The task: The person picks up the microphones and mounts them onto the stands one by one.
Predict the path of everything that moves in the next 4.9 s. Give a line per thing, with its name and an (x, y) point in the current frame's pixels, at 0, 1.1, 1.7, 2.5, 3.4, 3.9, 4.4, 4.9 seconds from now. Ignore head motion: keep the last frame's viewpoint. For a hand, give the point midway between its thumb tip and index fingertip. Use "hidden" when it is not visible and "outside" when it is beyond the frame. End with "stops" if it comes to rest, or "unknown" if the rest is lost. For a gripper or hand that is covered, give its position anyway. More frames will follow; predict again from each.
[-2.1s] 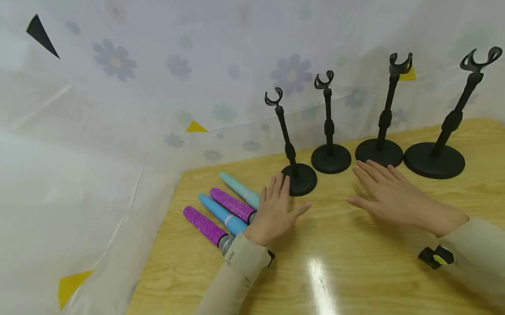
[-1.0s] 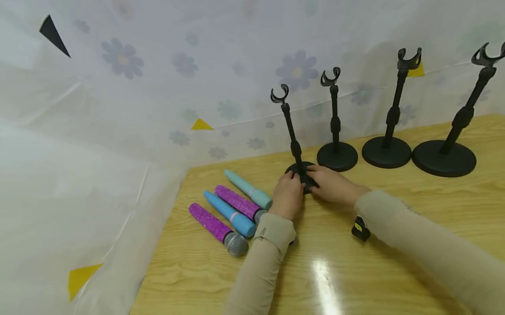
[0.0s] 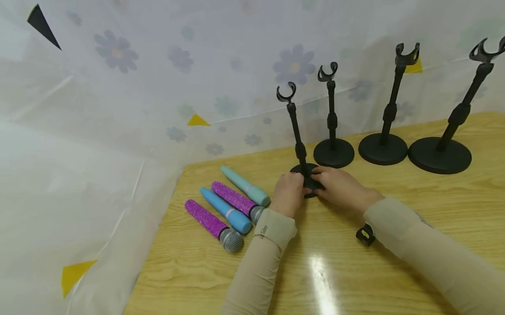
black microphone stand: (301, 151) (318, 160) (334, 170) (342, 175) stops
left hand: (309, 187) (325, 201) (337, 214) (341, 216) (335, 219) (296, 202) (253, 186) (247, 186)
right hand: (316, 184) (334, 198) (347, 208) (352, 217) stops

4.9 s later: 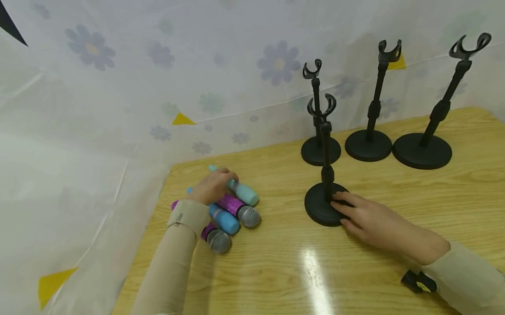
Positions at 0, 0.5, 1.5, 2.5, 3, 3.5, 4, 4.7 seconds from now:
mint green microphone: (236, 186) (240, 184) (251, 178) (266, 145) (271, 123) (280, 99) (289, 71) (323, 71)
left hand: (235, 186) (245, 186) (254, 179) (271, 145) (273, 121) (283, 100) (291, 75) (320, 82)

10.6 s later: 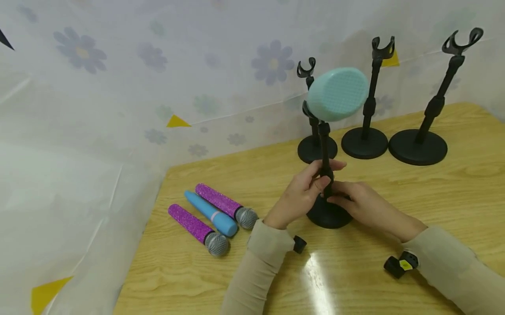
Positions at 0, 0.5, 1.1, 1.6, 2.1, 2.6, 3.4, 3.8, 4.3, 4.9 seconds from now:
mint green microphone: (333, 96) (339, 97) (348, 96) (348, 105) (342, 142) (340, 145) (341, 145) (335, 146) stops

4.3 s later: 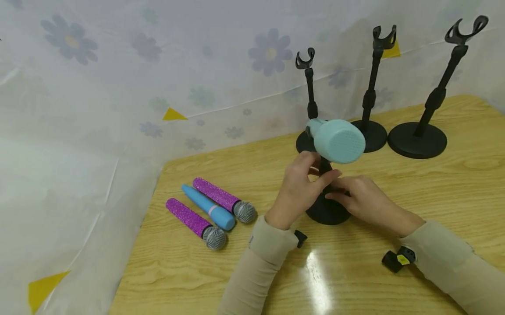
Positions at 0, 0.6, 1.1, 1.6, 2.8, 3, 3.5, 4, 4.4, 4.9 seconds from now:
black microphone stand: (326, 175) (326, 175) (326, 176) (326, 175) (326, 175) (326, 174) (327, 175) (328, 175) (327, 173) (313, 165)
mint green microphone: (335, 138) (334, 139) (328, 141) (328, 139) (327, 139) (327, 139) (329, 141) (331, 140) (334, 140) (316, 130)
left hand: (338, 169) (336, 171) (337, 171) (336, 172) (339, 172) (338, 172) (330, 200) (329, 208) (329, 208) (319, 201)
right hand: (328, 193) (329, 193) (329, 194) (329, 193) (327, 191) (328, 192) (336, 210) (334, 214) (335, 212) (323, 203)

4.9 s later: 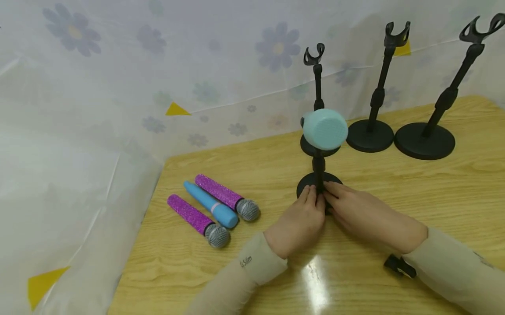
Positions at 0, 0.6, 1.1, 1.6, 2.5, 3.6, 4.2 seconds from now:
black microphone stand: (319, 164) (297, 152) (284, 141) (275, 132) stops
mint green microphone: (324, 129) (290, 114) (273, 101) (260, 93) (258, 89) stops
black microphone stand: (319, 105) (319, 105) (319, 105) (319, 105) (319, 105) (319, 109) (322, 116)
left hand: (324, 201) (304, 186) (297, 176) (290, 169) (287, 166) (323, 155) (326, 162)
right hand: (329, 203) (311, 187) (298, 174) (290, 167) (297, 163) (328, 150) (331, 159)

